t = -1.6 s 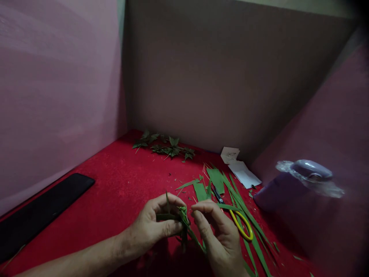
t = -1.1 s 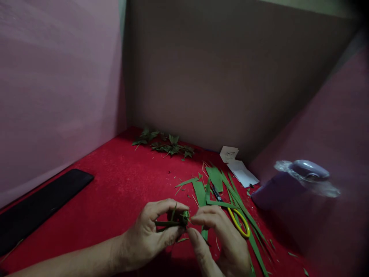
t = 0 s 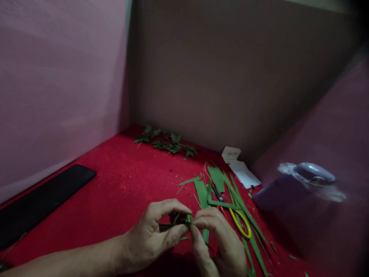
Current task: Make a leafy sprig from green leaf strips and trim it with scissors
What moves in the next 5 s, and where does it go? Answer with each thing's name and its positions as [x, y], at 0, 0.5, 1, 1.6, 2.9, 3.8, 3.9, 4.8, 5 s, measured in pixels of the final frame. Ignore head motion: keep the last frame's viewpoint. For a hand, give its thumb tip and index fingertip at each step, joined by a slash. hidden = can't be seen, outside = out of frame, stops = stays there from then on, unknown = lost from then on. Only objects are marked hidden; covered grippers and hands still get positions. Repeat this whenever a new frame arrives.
woven green leaf sprig: [184, 220] [184, 221] [182, 219] [182, 220] [184, 229] [184, 229] stops
left hand: [186, 230]/[190, 218] [185, 226]/[190, 223] [183, 224]/[189, 222] [183, 225]/[187, 222] [182, 221]/[183, 226] [183, 222]/[182, 230] [182, 221]/[183, 231] [184, 226]/[187, 232] [184, 224]/[184, 228]
right hand: [195, 228]/[192, 232] [196, 228]/[193, 232] [194, 227]/[188, 225] [194, 230]/[188, 229] [195, 228]/[191, 228] stops

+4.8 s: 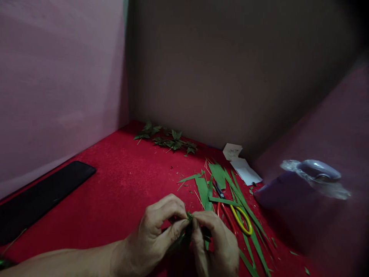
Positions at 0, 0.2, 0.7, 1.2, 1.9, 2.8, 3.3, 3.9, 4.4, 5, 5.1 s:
right hand: [197, 225]/[192, 223] [197, 226]/[192, 224] [194, 229]/[191, 226] [193, 229]/[190, 226] [195, 230]/[192, 227] [195, 231]/[192, 230] [195, 231]/[192, 229] [194, 232]/[191, 231] [193, 234]/[190, 231] [196, 231]/[193, 227] [198, 229]/[194, 226]

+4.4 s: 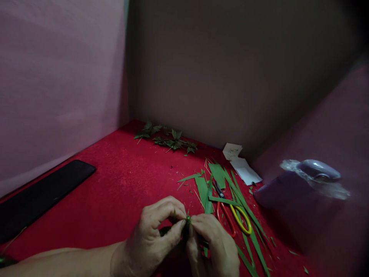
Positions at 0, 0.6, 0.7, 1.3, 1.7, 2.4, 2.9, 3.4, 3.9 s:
woven green leaf sprig: [186, 230] [186, 231] [186, 231] [184, 235] [190, 223] [186, 225] [186, 231] [178, 210] [182, 212]
left hand: [183, 222]/[188, 227] [181, 223]/[186, 230] [181, 223]/[186, 230] [184, 219]/[182, 223] [190, 228]/[187, 208] [189, 226]/[187, 212] [190, 223]/[184, 208] [180, 199]/[176, 190] [184, 203]/[179, 191]
right hand: [193, 233]/[189, 230] [195, 230]/[192, 226] [197, 228]/[193, 225] [196, 218]/[192, 224] [198, 218]/[195, 221] [196, 215]/[193, 220] [211, 204]/[200, 208] [198, 209]/[192, 204] [189, 211]/[185, 207]

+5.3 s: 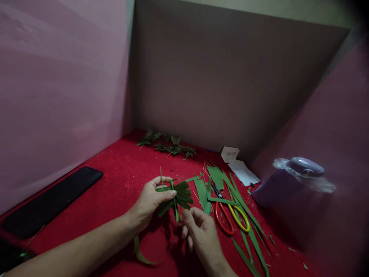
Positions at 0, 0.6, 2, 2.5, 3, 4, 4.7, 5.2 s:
woven green leaf sprig: [175, 198] [179, 187] [176, 192] [177, 193] [181, 194] [194, 213] stops
left hand: [178, 191]/[172, 181] [176, 185]/[176, 178] [180, 201]/[179, 201] [181, 200]/[179, 203] [182, 200]/[181, 202] [191, 220]/[189, 227] [195, 216]/[190, 229] [194, 217]/[191, 230]

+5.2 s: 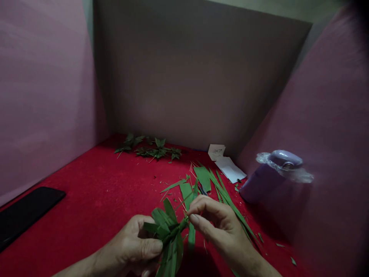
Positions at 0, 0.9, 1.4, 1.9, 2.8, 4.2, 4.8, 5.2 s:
woven green leaf sprig: [171, 235] [160, 211] [166, 225] [165, 221] [167, 224] [164, 226] stops
left hand: [168, 244]/[166, 260] [159, 219]/[162, 215] [166, 230]/[169, 224] [159, 217]/[161, 203] [171, 205]/[176, 205] [165, 212]/[168, 206] stops
right hand: [193, 213]/[192, 221] [188, 210]/[179, 207] [196, 213]/[194, 222] [193, 217]/[188, 219] [185, 204]/[180, 209] [178, 209]/[174, 212] stops

